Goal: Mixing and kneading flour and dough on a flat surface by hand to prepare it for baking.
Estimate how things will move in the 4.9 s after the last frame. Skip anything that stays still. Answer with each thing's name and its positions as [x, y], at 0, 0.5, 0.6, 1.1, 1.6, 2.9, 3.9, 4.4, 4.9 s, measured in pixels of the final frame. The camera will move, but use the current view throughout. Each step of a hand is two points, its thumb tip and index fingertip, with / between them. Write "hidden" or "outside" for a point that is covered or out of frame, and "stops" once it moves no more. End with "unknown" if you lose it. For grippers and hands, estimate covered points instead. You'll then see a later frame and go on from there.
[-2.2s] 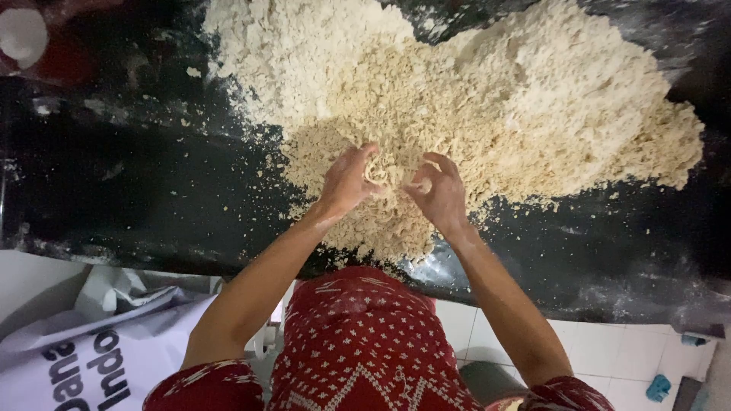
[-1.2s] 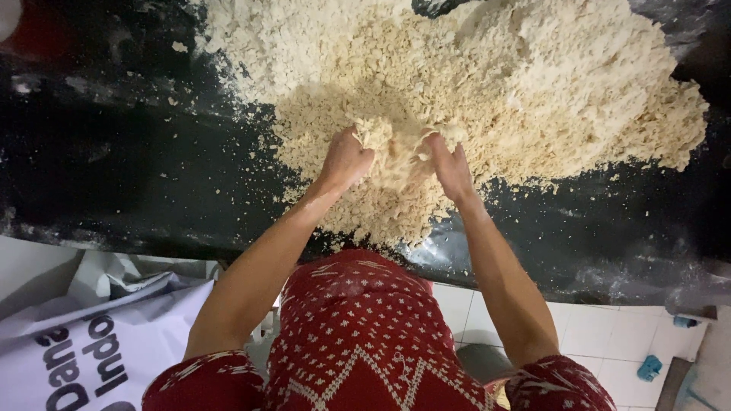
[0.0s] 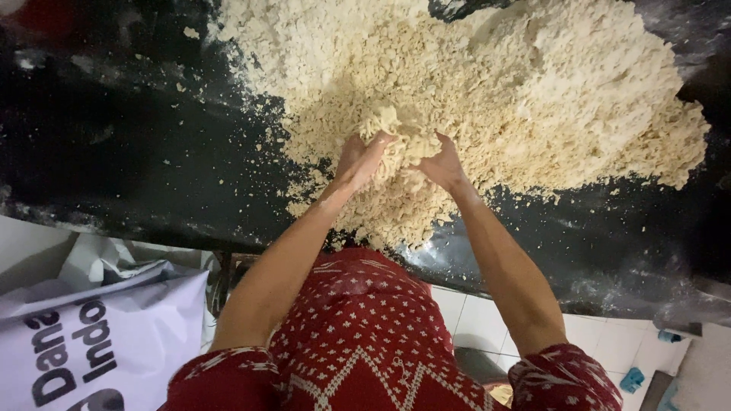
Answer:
pile of crumbly flour dough: [413, 116] [417, 121] [418, 119] [425, 114] [427, 111] [434, 112] [500, 125] [501, 119] [491, 107]
left hand: [392, 155]/[380, 154] [387, 154]/[386, 147] [387, 153]/[382, 147] [387, 173]/[395, 100] [396, 137]/[379, 126] [419, 120]/[392, 93] [692, 153]/[648, 136] [717, 128]/[687, 117] [475, 172]/[466, 146]
right hand: [407, 167]/[408, 118] [420, 158]/[428, 140] [421, 158]/[420, 150] [402, 184]/[408, 126] [429, 144]/[473, 136] [419, 144]/[440, 107] outside [709, 144]/[709, 127] [608, 173]/[624, 151]

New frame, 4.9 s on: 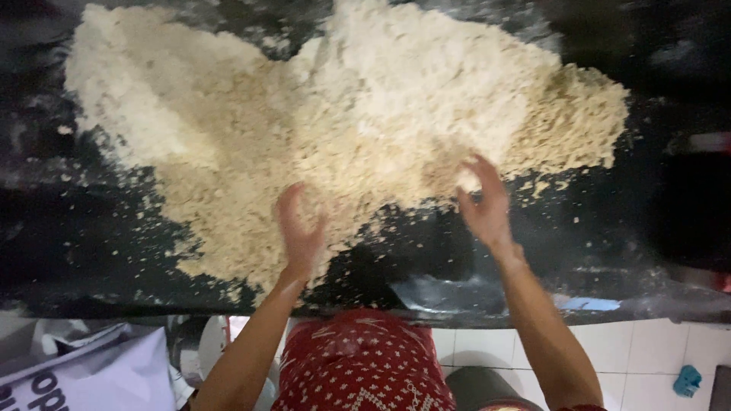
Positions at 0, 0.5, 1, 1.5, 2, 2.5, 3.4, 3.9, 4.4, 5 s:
pile of crumbly flour dough: [320, 143] [290, 146] [275, 154] [264, 153] [286, 146] [296, 149] [301, 137] [313, 145] [298, 141] [268, 150]
left hand: [321, 208]/[303, 185] [239, 227]/[198, 223] [255, 232]/[235, 200] [195, 195]/[196, 174] [218, 174]/[205, 166] [255, 195]/[251, 181] [259, 102]/[245, 78] [281, 127]/[268, 108] [234, 144]/[235, 129] [191, 170]/[193, 160]
right hand: [460, 184]/[463, 161] [236, 155]/[262, 127] [247, 201]/[258, 175] [256, 173]/[307, 177] [310, 231]/[324, 242] [271, 194]/[319, 198] [375, 215]/[365, 226] [390, 179]/[368, 182] [339, 152]/[334, 165] [252, 163]/[287, 176]

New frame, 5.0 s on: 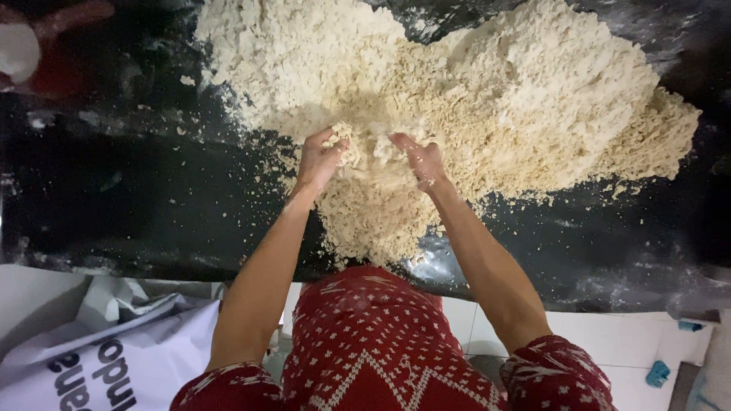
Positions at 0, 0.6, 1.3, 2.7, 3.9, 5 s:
left hand: [345, 138]/[334, 130] [381, 147]/[373, 133] [377, 172]/[377, 164] [379, 170]/[351, 166] [370, 227]/[404, 180] [365, 184]/[373, 162]
right hand: [401, 138]/[409, 156] [385, 150]/[419, 153] [394, 174]/[394, 163] [381, 162]/[406, 163] [390, 193]/[402, 195] [415, 189]/[422, 163]

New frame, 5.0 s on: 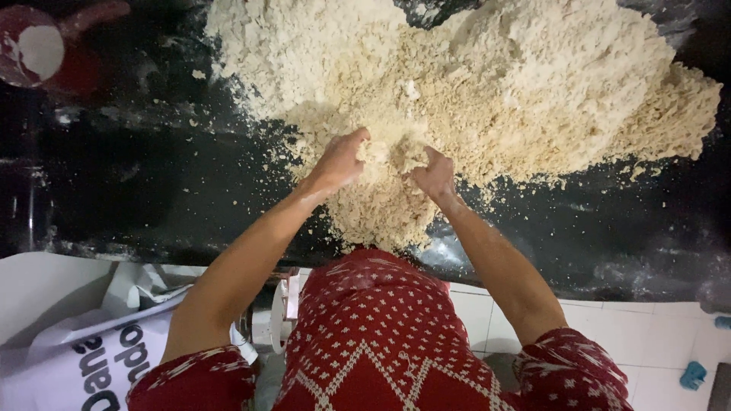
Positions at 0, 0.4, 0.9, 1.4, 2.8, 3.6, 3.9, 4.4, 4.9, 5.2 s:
pile of crumbly flour dough: [413, 116] [418, 119] [414, 119] [412, 122] [407, 130] [405, 108] [391, 97] [366, 77] [375, 93] [375, 92]
left hand: [364, 165]/[372, 144] [372, 167]/[368, 152] [355, 152]/[356, 138] [341, 159]/[312, 148] [362, 130]/[353, 130] [332, 104]/[301, 97] [286, 64]/[257, 77] [275, 48]/[266, 63] [285, 55]/[292, 74] [278, 53]/[285, 74]
right hand: [418, 172]/[424, 147] [427, 155]/[426, 148] [420, 156]/[431, 140] [444, 172]/[467, 171] [427, 133]/[424, 140] [411, 72]/[409, 60] [365, 0]/outside outside [332, 10]/[352, 5] outside/[340, 2]

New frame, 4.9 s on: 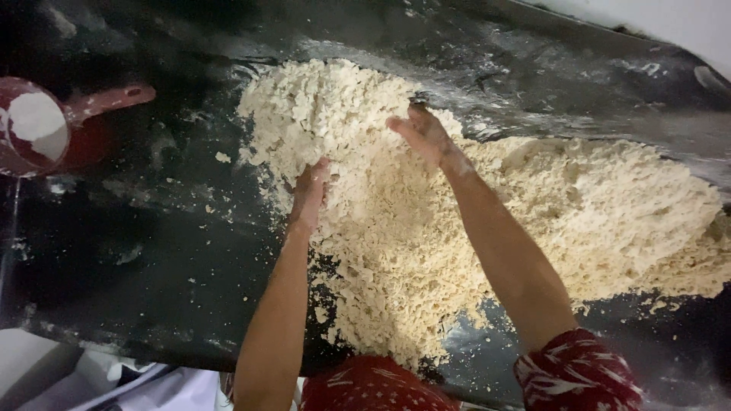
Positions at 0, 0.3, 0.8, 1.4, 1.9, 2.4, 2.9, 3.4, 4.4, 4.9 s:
pile of crumbly flour dough: [417, 211] [418, 213] [417, 210] [419, 207] [421, 208] [435, 207] [444, 209] [455, 212] [448, 214] [437, 206]
left hand: [324, 156]/[325, 164] [317, 154]/[318, 162] [316, 158]/[314, 172] [301, 145]/[304, 157] [334, 147]/[331, 151] [378, 174]/[339, 163] [360, 182]/[337, 157] [389, 188]/[354, 151] [493, 197]/[477, 177] [489, 196]/[470, 180]
right hand: [388, 125]/[405, 108] [396, 111]/[394, 107] [394, 133]/[394, 109] [383, 133]/[380, 131] [409, 171]/[423, 154] [445, 171]/[471, 174] [519, 168]/[561, 157] [465, 176]/[496, 166] [495, 164]/[526, 152] [481, 160]/[509, 158]

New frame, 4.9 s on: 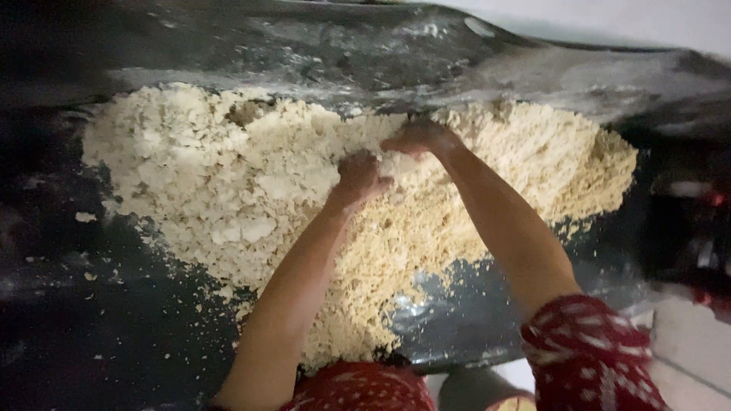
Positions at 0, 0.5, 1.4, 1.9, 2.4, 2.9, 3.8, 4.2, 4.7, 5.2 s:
pile of crumbly flour dough: [348, 200] [346, 204] [352, 204] [349, 204] [346, 205] [350, 207] [343, 203] [340, 213] [348, 206] [361, 207]
left hand: [393, 177]/[373, 166] [399, 192]/[374, 172] [395, 227]/[386, 195] [399, 265]/[395, 215] [396, 254]/[386, 217] [397, 256]/[382, 228] [392, 263]/[371, 234] [390, 269]/[367, 243] [391, 268]/[368, 240] [374, 256]/[359, 236]
right hand: [373, 145]/[405, 134] [403, 123]/[428, 116] [387, 150]/[413, 137] [368, 142]/[404, 133] [384, 172]/[394, 162] [410, 195]/[412, 164] [414, 216]/[429, 172] [436, 255]/[410, 201] [454, 213]/[447, 197] [490, 166]/[473, 168]

